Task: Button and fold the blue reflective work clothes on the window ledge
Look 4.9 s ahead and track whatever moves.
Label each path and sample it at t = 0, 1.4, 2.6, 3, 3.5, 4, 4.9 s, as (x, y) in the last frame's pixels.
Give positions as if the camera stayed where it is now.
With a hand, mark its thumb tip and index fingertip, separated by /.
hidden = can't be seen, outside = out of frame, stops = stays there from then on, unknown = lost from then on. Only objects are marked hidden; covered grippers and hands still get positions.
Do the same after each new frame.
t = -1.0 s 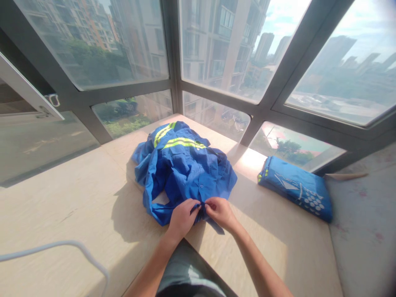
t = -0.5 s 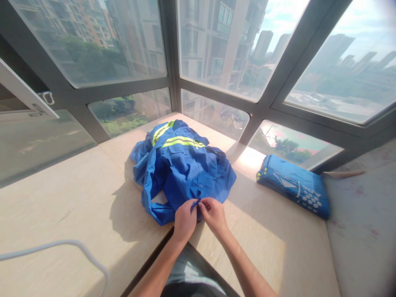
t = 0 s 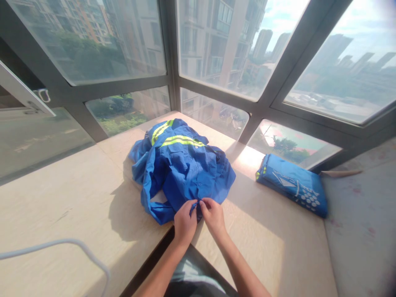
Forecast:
left hand: (193, 206)/(198, 202) (193, 204)/(197, 201) (202, 191)/(201, 183) (197, 189)/(202, 185) (200, 191)/(203, 187) (198, 189)/(201, 186) (200, 192)/(205, 192)
right hand: (202, 201)/(199, 202) (213, 197)/(209, 199) (205, 186)/(202, 184) (206, 185)/(203, 186) (208, 188)/(204, 184) (206, 190)/(202, 189) (206, 192)/(201, 190)

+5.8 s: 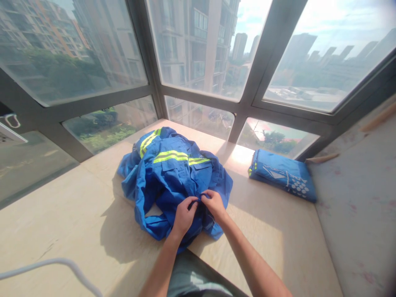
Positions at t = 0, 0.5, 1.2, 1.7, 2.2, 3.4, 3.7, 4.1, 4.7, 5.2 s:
blue reflective work jacket: (175, 180) (177, 182) (181, 179) (183, 180) (183, 181) (183, 181) (183, 181) (182, 182) (183, 187) (180, 186)
left hand: (196, 202)/(200, 200) (172, 204)/(177, 200) (196, 193)/(197, 185) (195, 190)/(198, 186) (199, 190)/(198, 189) (197, 191)/(199, 189) (197, 191)/(201, 190) (197, 191)/(199, 190) (167, 194)/(169, 193) (189, 193)/(192, 183)
right hand: (203, 197)/(199, 198) (227, 191)/(225, 190) (201, 187)/(198, 186) (202, 187)/(199, 186) (202, 187)/(199, 186) (202, 188)/(199, 185) (202, 189)/(197, 188) (203, 187)/(199, 185) (227, 183)/(221, 182) (200, 187)/(194, 184)

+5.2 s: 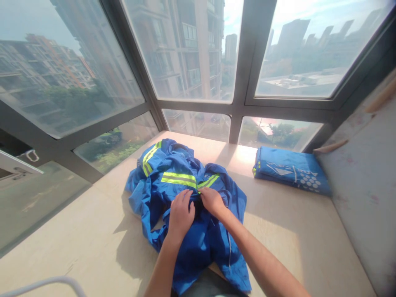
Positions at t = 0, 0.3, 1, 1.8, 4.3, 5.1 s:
blue reflective work jacket: (183, 196) (183, 196) (183, 197) (182, 199) (158, 173) (158, 173)
left hand: (190, 202)/(193, 192) (198, 195)/(201, 193) (200, 195)/(203, 192) (199, 196)/(204, 194) unknown
right hand: (203, 194)/(197, 193) (208, 192)/(202, 190) (208, 193)/(206, 195) (206, 194)/(203, 195) (272, 208)/(266, 205) (293, 164)/(289, 165)

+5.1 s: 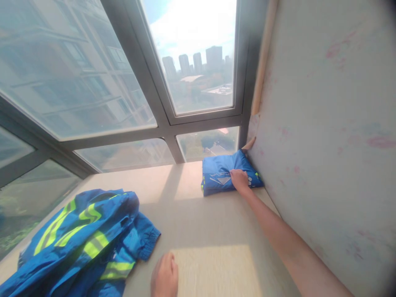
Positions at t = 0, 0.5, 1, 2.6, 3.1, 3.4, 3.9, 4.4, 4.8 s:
blue reflective work jacket with white logo: (229, 173) (223, 186) (216, 255) (197, 286) (187, 293) (184, 241) (192, 259) (187, 270) (182, 266)
left hand: (170, 261)/(174, 265) (171, 260)/(175, 264) (174, 272)/(179, 269) (172, 218)/(173, 222) (83, 264)/(105, 233) (82, 202)/(81, 202) (184, 295)/(180, 275) (115, 281)/(127, 271) (104, 267)/(107, 254)
right hand: (232, 173)/(231, 174) (218, 150)/(223, 150) (228, 208)/(224, 207) outside (268, 210)/(259, 177) (221, 139)/(216, 128) (197, 289)/(195, 269) (230, 221)/(231, 231) (222, 208)/(224, 204)

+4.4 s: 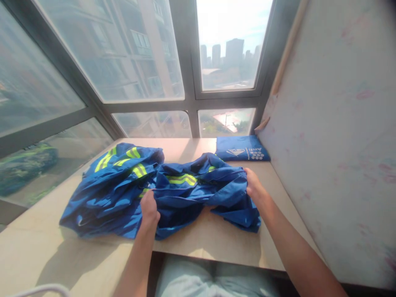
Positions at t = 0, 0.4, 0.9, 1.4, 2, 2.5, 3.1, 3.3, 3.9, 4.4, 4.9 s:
left hand: (153, 191)/(159, 189) (147, 179)/(147, 175) (199, 188)/(198, 200) (199, 194)/(198, 199) (207, 212)/(206, 214) (205, 213)/(206, 216) (203, 207)/(206, 204) (207, 221)/(207, 223) (211, 219)/(210, 222) (208, 223)/(205, 232) (204, 221)/(204, 224)
right hand: (239, 166)/(239, 174) (233, 160)/(234, 158) (207, 176)/(205, 179) (208, 196)/(207, 194) (208, 206)/(207, 209) (210, 216)/(206, 214) (211, 201)/(210, 205) (213, 205)/(211, 206) (212, 219)/(213, 224) (209, 215)/(212, 223) (209, 222)/(208, 224)

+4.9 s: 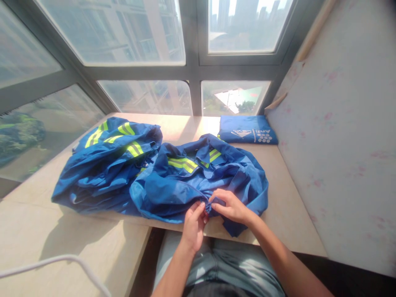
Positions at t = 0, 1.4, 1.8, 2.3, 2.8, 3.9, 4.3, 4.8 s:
right hand: (211, 205)/(209, 206) (211, 202)/(212, 207) (210, 198)/(211, 204) (210, 197)/(210, 202) (212, 197)/(211, 200) (208, 205)/(206, 209) (205, 206)/(204, 209) (214, 211)/(208, 209)

